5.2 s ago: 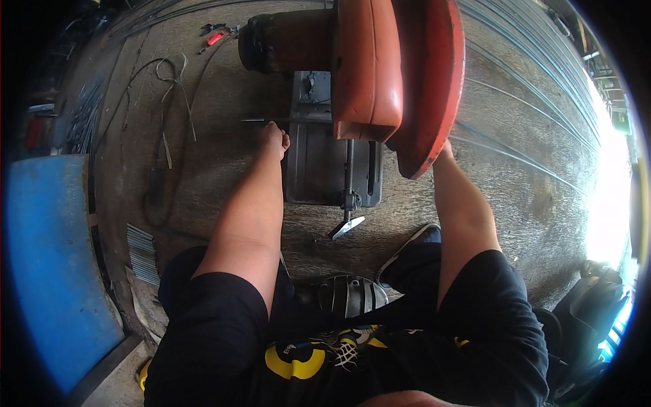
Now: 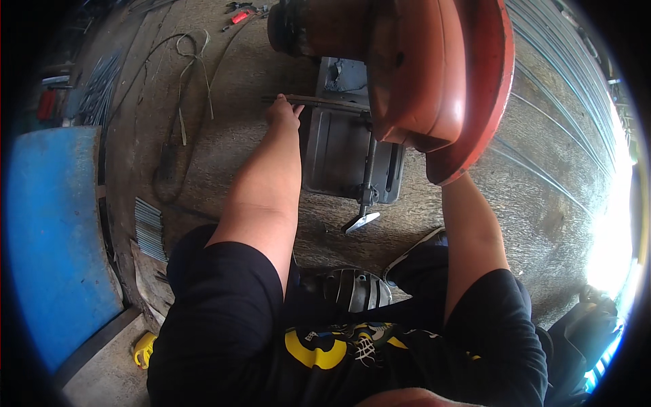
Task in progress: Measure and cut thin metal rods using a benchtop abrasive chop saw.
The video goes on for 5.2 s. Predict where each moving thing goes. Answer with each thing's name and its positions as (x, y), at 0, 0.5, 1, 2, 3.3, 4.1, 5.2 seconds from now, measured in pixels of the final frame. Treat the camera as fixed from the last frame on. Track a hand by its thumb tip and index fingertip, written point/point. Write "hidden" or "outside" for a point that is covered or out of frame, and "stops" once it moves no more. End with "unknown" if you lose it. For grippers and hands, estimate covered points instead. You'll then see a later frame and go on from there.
red chop saw head: (417, 71) (417, 71) (392, 65) (382, 90) (380, 104) stops

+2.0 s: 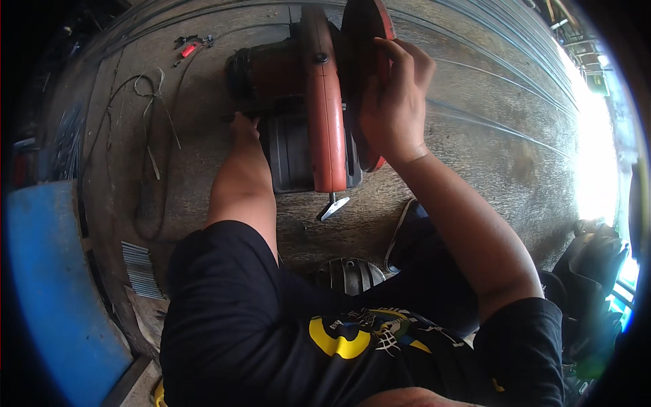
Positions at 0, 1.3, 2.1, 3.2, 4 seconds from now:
red chop saw head: (323, 86) (326, 100) (325, 101) (328, 104) (331, 101)
right hand: (380, 79)/(380, 42) (367, 118)/(362, 100) (367, 117)/(363, 100) (369, 128)/(356, 111) (371, 128)/(357, 111)

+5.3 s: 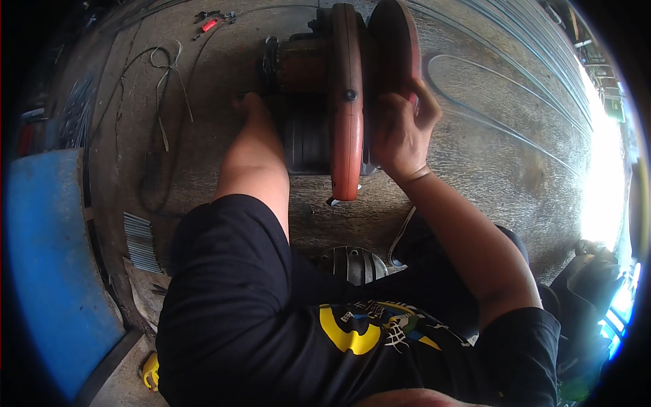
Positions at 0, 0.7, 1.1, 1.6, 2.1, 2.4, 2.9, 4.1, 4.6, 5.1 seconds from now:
short metal reference rod: hidden hidden hidden hidden hidden hidden hidden (279, 99) (245, 114) (223, 138)
left hand: (249, 94)/(238, 92) (248, 95)/(237, 91) (246, 92)/(235, 94) (248, 90)/(234, 89) (251, 90)/(238, 88) (254, 90)/(247, 88) (257, 89)/(259, 87) (252, 90)/(252, 92) (212, 114)/(220, 113) (202, 124)/(210, 124)

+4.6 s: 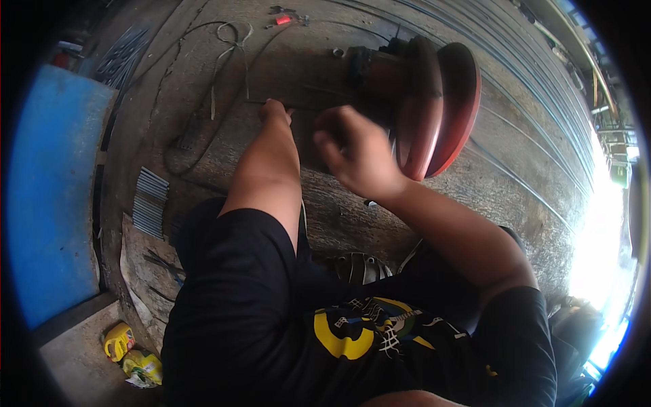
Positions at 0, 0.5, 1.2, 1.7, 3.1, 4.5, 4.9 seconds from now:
short metal reference rod: (301, 108) (274, 122) (277, 128) hidden (277, 130) stops
silver vise crank handle: (371, 203) (371, 203) (371, 203) (371, 203) (371, 203) (378, 188) (376, 185)
left hand: (268, 99)/(273, 101) (255, 106)/(261, 108) (280, 131)/(266, 124) (277, 107)/(266, 108) (386, 112)/(378, 105) (367, 184)/(364, 187) (376, 181)/(367, 182)
right hand: (332, 137)/(331, 123) (303, 142)/(303, 138) (284, 127)/(289, 128) (251, 76)/(259, 76) (394, 133)/(393, 122) (389, 198)/(395, 193) (380, 189)/(382, 191)

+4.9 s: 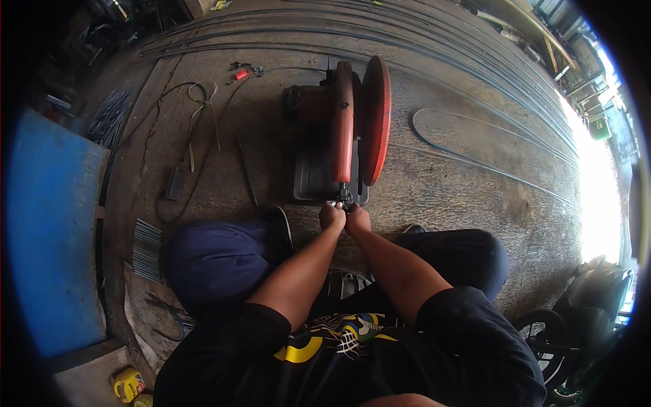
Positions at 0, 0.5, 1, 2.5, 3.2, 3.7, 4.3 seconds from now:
left hand: (341, 202)/(334, 205) (318, 201)/(311, 207) (318, 199)/(327, 204) (328, 200)/(339, 211) (323, 209)/(330, 206) (340, 211)/(333, 218) (343, 214)/(324, 210)
right hand: (347, 209)/(351, 212) (354, 213)/(363, 207) (351, 210)/(362, 208) (332, 206)/(345, 215) (349, 204)/(345, 213) (349, 214)/(354, 209) (344, 213)/(352, 216)

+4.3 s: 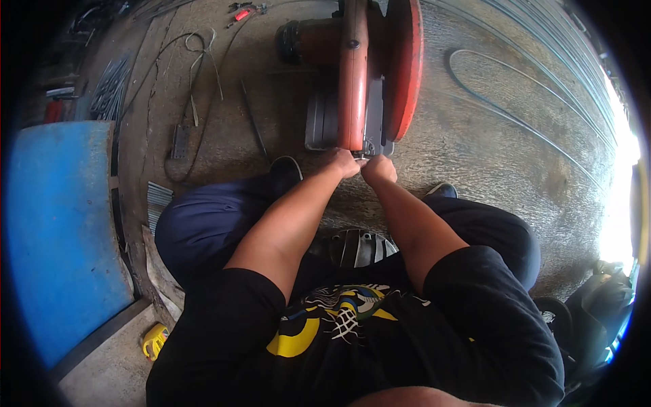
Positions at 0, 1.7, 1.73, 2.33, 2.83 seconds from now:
red chop saw head: (355, 56) (367, 18) (366, 9) outside (366, 31)
left hand: (364, 163)/(344, 157) outside outside outside (387, 1)/(381, 7)
right hand: (365, 163)/(374, 166) outside outside outside outside

